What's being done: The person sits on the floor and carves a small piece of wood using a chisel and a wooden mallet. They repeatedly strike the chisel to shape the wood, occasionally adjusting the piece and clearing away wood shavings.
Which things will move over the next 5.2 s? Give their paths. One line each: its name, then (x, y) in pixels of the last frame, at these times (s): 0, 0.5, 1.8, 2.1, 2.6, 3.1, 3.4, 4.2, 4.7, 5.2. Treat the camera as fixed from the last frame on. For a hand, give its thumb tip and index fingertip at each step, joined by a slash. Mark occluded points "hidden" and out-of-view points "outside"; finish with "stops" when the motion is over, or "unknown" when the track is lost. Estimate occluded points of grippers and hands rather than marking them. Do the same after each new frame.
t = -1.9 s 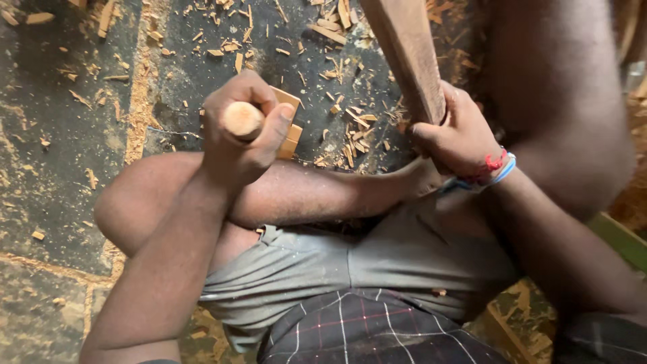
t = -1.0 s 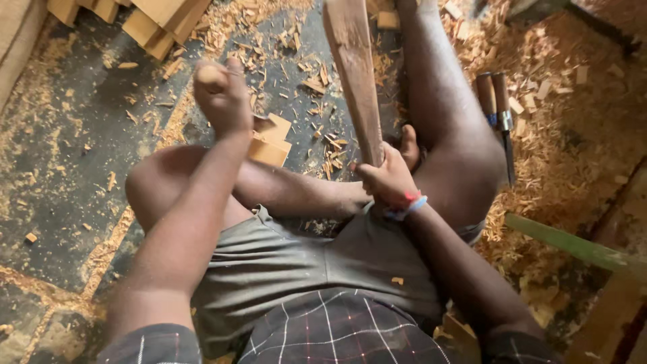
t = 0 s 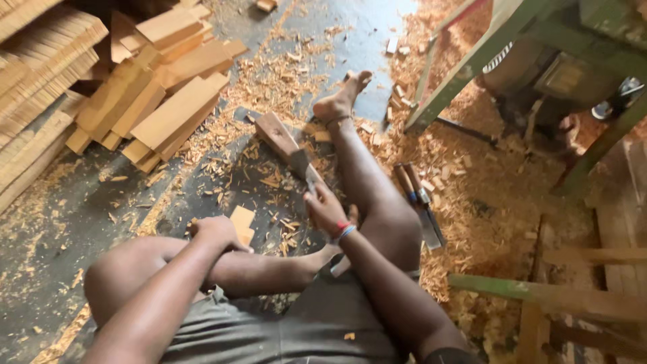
wide chisel with wooden handle: (309, 180) (286, 199) (287, 254) (288, 253) (289, 251) (283, 249) (281, 248) (273, 238) (285, 245) (300, 276)
small wood piece with tenons: (239, 229) (189, 217) (250, 238) (251, 236) (252, 235) (252, 234) (254, 240) (252, 236) (253, 230) (248, 234)
left hand: (251, 255)/(223, 230) (238, 230)/(214, 189) (252, 262)/(228, 228) (253, 260)/(229, 228) unknown
right hand: (303, 197)/(303, 191) (286, 219)/(288, 210) (298, 274)/(289, 249) (299, 272)/(290, 247) (299, 270)/(290, 247) (292, 264)/(284, 242) (286, 260)/(279, 239) (282, 251)/(274, 231) (291, 257)/(282, 238) (310, 286)/(294, 262)

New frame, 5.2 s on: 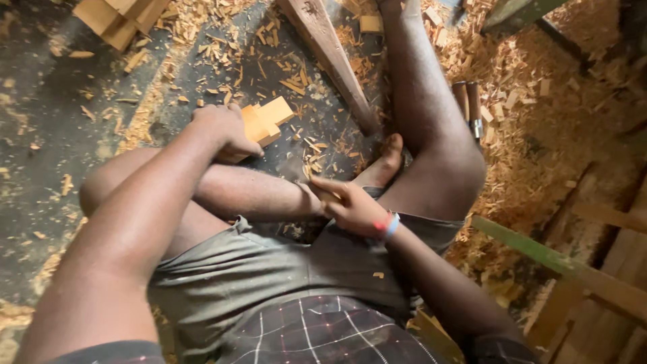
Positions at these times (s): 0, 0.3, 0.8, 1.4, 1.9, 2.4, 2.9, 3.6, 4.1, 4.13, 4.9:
wooden mallet: (329, 56) (329, 56) (329, 56) (329, 56) (329, 56) (329, 56) (329, 56) (318, 22) (367, 25) (376, 22) (335, 39)
wide chisel with wooden handle: (315, 188) (326, 160) (317, 155) (324, 144) (326, 149) (326, 149) (321, 146) (279, 31) (306, 60) (305, 63) (298, 87)
small wood piece with tenons: (256, 124) (254, 125) (260, 124) (263, 126) (269, 132) (258, 130) (253, 133) (252, 140) stops
left hand: (259, 157)/(227, 106) (260, 159)/(225, 104) (268, 158)/(233, 108) (276, 147)/(251, 114) (263, 149)/(240, 102) (250, 148)/(233, 127) (262, 160)/(230, 133) (297, 46)/(293, 47) (320, 59)/(316, 62) (320, 63)/(317, 63) (319, 90)/(317, 71)
right hand: (326, 201)/(311, 171) (329, 190)/(331, 155) (319, 183)/(323, 147) (322, 167)/(328, 137) (322, 169)/(330, 139) (322, 168)/(329, 141) (318, 168)/(324, 138) (336, 83)/(354, 60) (375, 53)/(371, 58) (382, 49)/(377, 57) (391, 80)/(411, 73)

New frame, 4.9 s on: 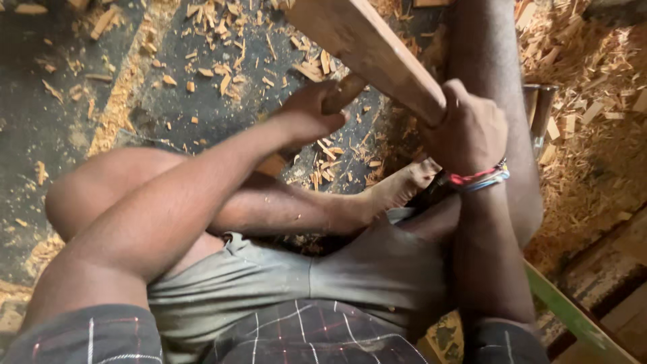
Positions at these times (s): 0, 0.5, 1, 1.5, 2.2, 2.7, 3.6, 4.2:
wooden mallet: (372, 53) (376, 54) (392, 45) (375, 47) (336, 151) (352, 156) (348, 151) (351, 150)
wide chisel with wooden handle: (323, 109) (315, 103) (301, 92) (295, 99) (265, 141) (272, 134) (270, 133) (273, 129)
left hand: (346, 116)/(347, 91) (331, 105)/(325, 95) (317, 100)/(315, 88) (322, 109)/(309, 94) (296, 151)/(278, 150) (299, 140)/(283, 141) (298, 133)/(281, 138) (300, 129)/(286, 134)
right hand: (433, 107)/(459, 102) (419, 112)/(439, 97) (400, 120)/(425, 108) (376, 131)/(391, 120) (338, 215)/(342, 192) (352, 207)/(346, 211) (340, 205)/(346, 214) (340, 205)/(345, 214)

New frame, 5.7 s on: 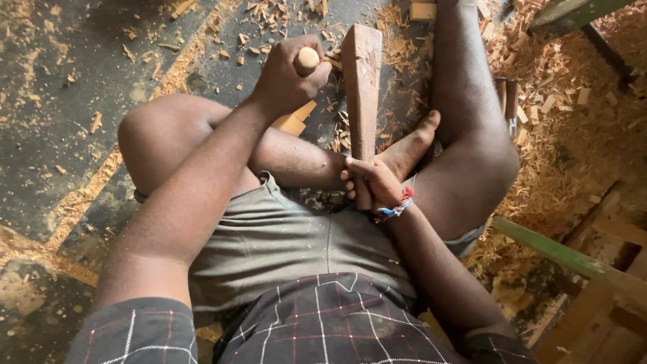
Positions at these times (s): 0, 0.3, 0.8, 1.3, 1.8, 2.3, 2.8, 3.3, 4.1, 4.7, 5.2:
wooden mallet: (362, 104) (361, 105) (360, 103) (402, 69) (609, 38) (360, 92) (355, 99) (353, 99) (590, 80) (346, 68) (368, 91)
wide chisel with wooden handle: (305, 64) (297, 58) (302, 63) (301, 66) (299, 64) (289, 54) (302, 65) (306, 70) (310, 76) (297, 64) (297, 74)
left hand: (327, 65)/(314, 68) (320, 60)/(310, 66) (324, 66)/(311, 67) (322, 66)/(311, 70) (321, 66)/(308, 69) (310, 58)/(301, 62) (324, 69)/(312, 71) (329, 75)/(317, 79) (329, 78)/(320, 80) (312, 75)/(299, 76) (319, 78)/(307, 80)
right hand: (349, 160)/(347, 168) (347, 161)/(346, 170) (345, 163)/(345, 172) (367, 154)/(379, 147) (544, 72)/(531, 86) (349, 183)/(352, 175) (344, 170)/(352, 176) (342, 169)/(347, 171) (450, 122)/(454, 119) (374, 170)/(376, 152) (356, 160)/(356, 165)

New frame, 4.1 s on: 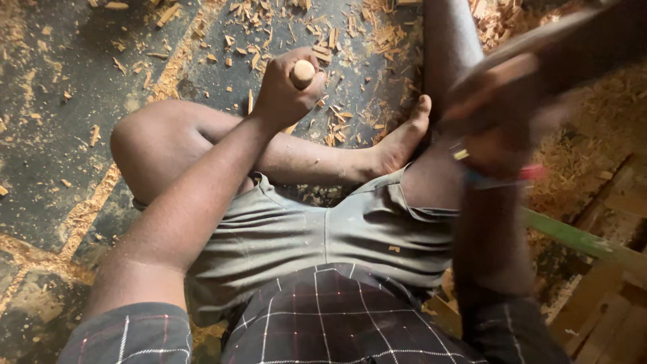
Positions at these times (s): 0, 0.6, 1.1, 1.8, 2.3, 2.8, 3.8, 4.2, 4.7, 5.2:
wooden mallet: (591, 45) (337, 63) (363, 83) (584, 78) (317, 59) (551, 43) (343, 98) (316, 102) stops
wide chisel with wooden handle: (301, 75) (288, 64) (288, 75) (290, 77) (292, 91) (295, 89) (253, 57) (277, 81) stops
left hand: (321, 75)/(312, 78) (304, 74)/(291, 77) (311, 76)/(299, 79) (310, 80)/(301, 84) (309, 87)/(301, 91) (313, 91)/(301, 95) (274, 38)/(267, 48) (304, 81)/(288, 84) (302, 85)/(289, 89) (304, 81)/(291, 84)
right hand: (448, 106)/(452, 103) (376, 162)/(375, 144) (358, 153)/(358, 159) (412, 128)/(421, 126) (409, 93)/(431, 85) (415, 92)/(435, 91) (328, 176)/(335, 181) (322, 183)/(332, 182) stops

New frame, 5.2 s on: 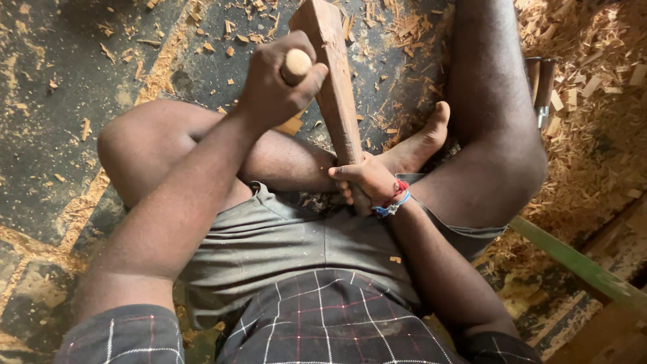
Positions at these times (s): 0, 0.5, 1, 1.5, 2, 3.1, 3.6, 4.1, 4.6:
wooden mallet: (335, 86) (337, 90) (339, 90) outside (368, 50) (394, 63) (452, 58) (573, 50) (559, 52)
wide chisel with wooden handle: (294, 68) (285, 60) (297, 68) (293, 81) (276, 85) (287, 68) (292, 76) (342, 50) (357, 38)
left hand: (321, 66)/(306, 70) (315, 62)/(300, 65) (325, 73)/(309, 74) (319, 91)/(303, 88) (300, 97)/(293, 92) (321, 65)/(302, 72) (325, 78)/(304, 79) (382, 53)/(360, 43) (385, 41)/(372, 29)
right hand: (331, 173)/(341, 173) (333, 171)/(343, 172) (334, 173)/(344, 175) (462, 159)/(486, 144) (430, 125)/(455, 105) (368, 160)/(374, 166) (386, 148)/(395, 144) (455, 110)/(469, 104) (591, 17)/(595, 17)

